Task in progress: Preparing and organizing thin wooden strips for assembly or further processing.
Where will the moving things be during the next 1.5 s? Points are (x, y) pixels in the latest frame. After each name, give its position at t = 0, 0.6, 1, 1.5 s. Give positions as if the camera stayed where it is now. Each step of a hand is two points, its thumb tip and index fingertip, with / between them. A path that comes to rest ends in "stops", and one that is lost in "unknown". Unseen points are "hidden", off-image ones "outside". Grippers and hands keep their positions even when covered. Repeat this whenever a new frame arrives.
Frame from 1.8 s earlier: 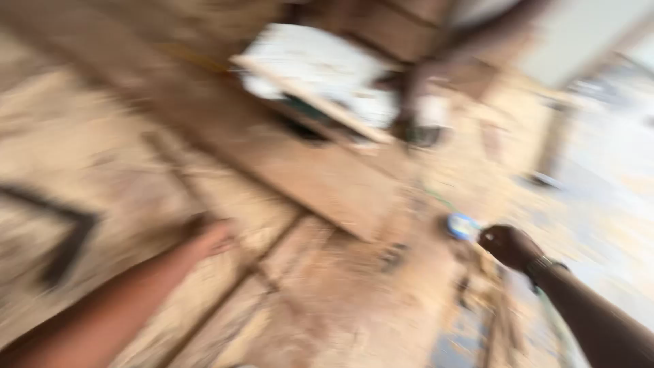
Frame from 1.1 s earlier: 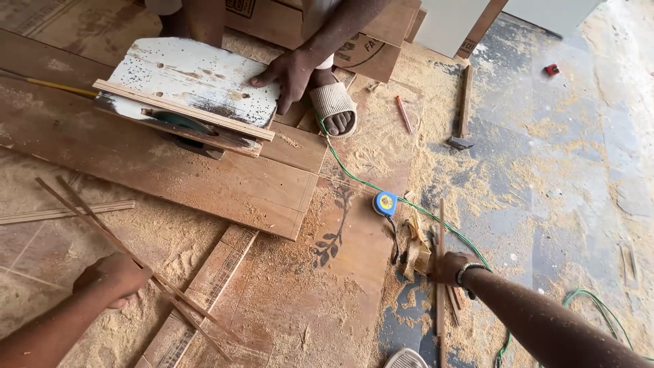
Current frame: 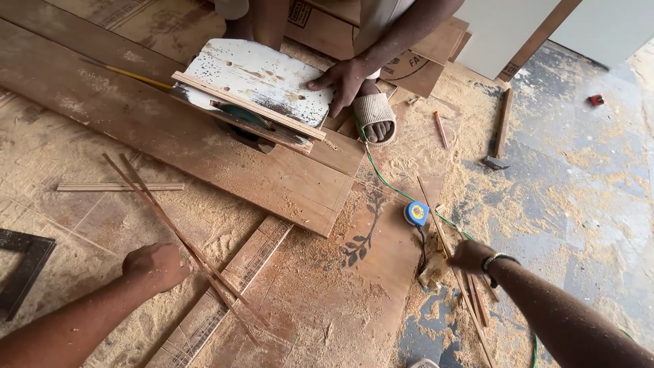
long pale wooden strip: (454, 268) (468, 221) (440, 183) (378, 180)
right hand: (453, 260)/(463, 264) (467, 243)/(466, 236) (456, 197)/(450, 201) (397, 197)/(394, 188)

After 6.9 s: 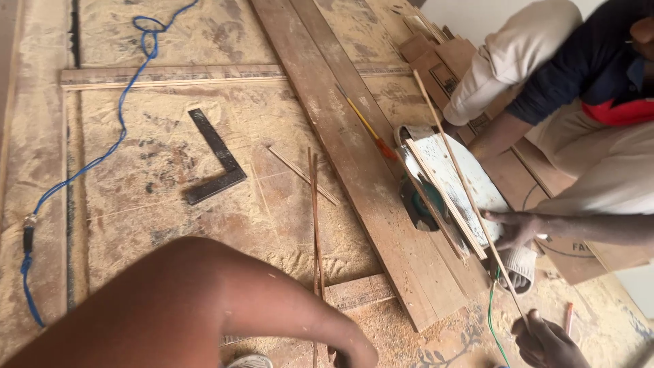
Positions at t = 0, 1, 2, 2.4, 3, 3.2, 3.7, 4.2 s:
long pale wooden strip: (473, 202) (566, 285) (474, 295) (466, 279) (455, 257) (451, 250) (444, 231) (444, 222)
left hand: outside (432, 309)/(424, 306) outside outside outside outside outside outside

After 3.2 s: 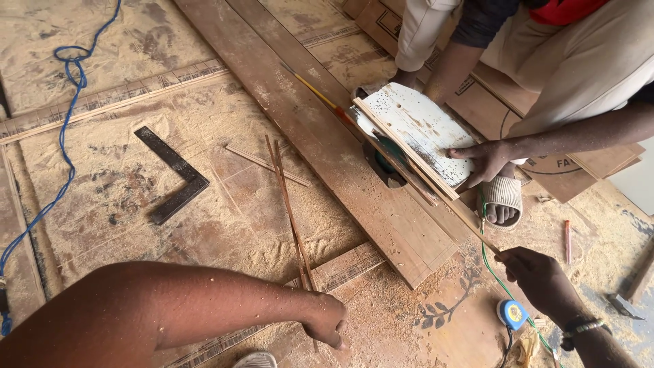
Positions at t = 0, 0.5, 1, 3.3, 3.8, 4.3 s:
long pale wooden strip: (432, 187) (421, 171) (420, 163) (387, 111) (419, 115) (355, 156)
left hand: (341, 351)/(317, 337) (338, 348)/(313, 334) (356, 345)/(327, 331) unknown
right hand: (507, 259)/(500, 260) (485, 233)/(479, 236) (473, 230)/(475, 230) (461, 189)/(463, 203) (491, 194)/(491, 211) (517, 217)/(499, 228)

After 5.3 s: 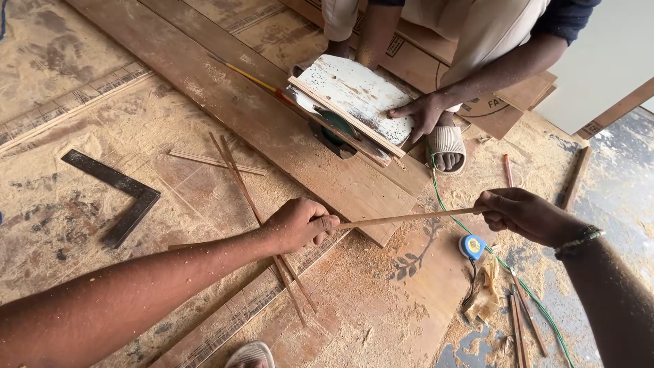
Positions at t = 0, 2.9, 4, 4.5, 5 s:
long pale wooden strip: (342, 226) hidden (228, 284) (220, 266) (217, 263)
pair of thin dark wooden strips: (263, 227) (261, 240) (262, 238) (242, 211) (242, 211)
short wooden strip: hidden (538, 340) (477, 211) (395, 173) (375, 158)
left hand: (337, 221)/(325, 232) (271, 273)/(270, 264) (286, 269)/(273, 253) (273, 293)/(265, 282) (276, 293)/(268, 279)
right hand: (485, 196)/(476, 218) outside (515, 248)/(504, 232) (423, 196)/(418, 181) (406, 184)/(398, 169)

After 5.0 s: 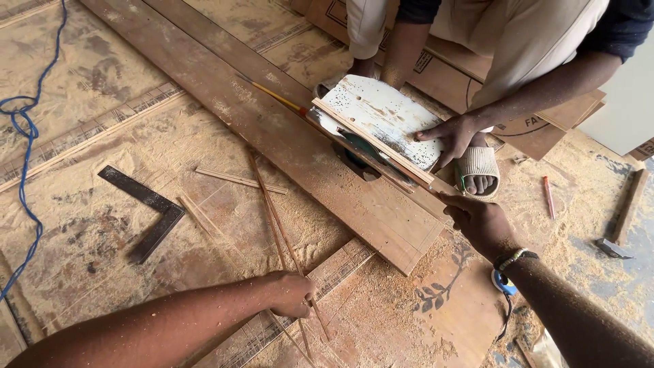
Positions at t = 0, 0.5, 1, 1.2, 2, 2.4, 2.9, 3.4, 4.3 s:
short wooden strip: (417, 181) (403, 171) (416, 176) (411, 172) (397, 165) (395, 161) (401, 164) (400, 164) (392, 154)
left hand: (308, 319)/(299, 302) (302, 320)/(294, 302) (302, 323)/(286, 308) (302, 322)/(292, 304) (301, 325)/(290, 312) (422, 188)/(413, 218) (411, 161)/(421, 179) (417, 168)/(421, 186) (412, 169)/(415, 178)
right hand: (451, 212)/(443, 194) (439, 203)/(428, 185) (451, 213)/(440, 198) (448, 210)/(437, 195) (433, 198)/(423, 185) (431, 195)/(421, 183) (440, 203)/(428, 181) (437, 195)/(426, 183) (426, 188)/(417, 179)

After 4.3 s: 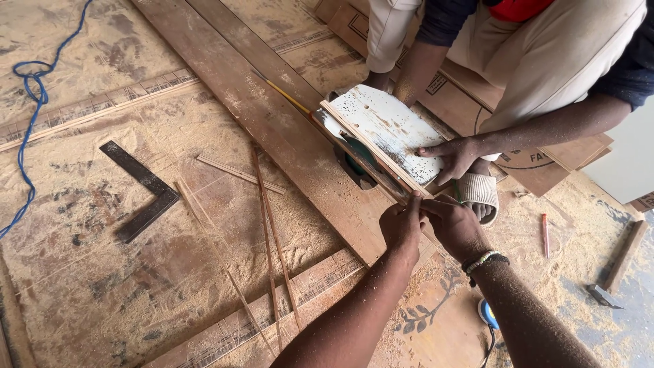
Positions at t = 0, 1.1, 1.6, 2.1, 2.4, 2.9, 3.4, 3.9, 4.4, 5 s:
short wooden strip: (396, 176) (469, 212) (499, 238) (467, 215) (438, 203) (430, 198) (417, 191) (411, 189) (405, 179) (406, 184)
left hand: (415, 193)/(417, 204) (467, 230)/(474, 235) (464, 245)/(473, 254) (415, 239)/(426, 266) (442, 304)/(442, 318) (454, 318)/(447, 325) (476, 333)/(457, 325) outside/(323, 346) outside outside
right hand: (426, 215)/(418, 205) (472, 274)/(462, 269) (527, 234)/(523, 219) (511, 248)/(510, 241) (480, 240)/(478, 231) (461, 240)/(456, 224) (450, 233)/(443, 218) (441, 228)/(433, 211) (443, 218)/(433, 204) (449, 227)/(429, 206)

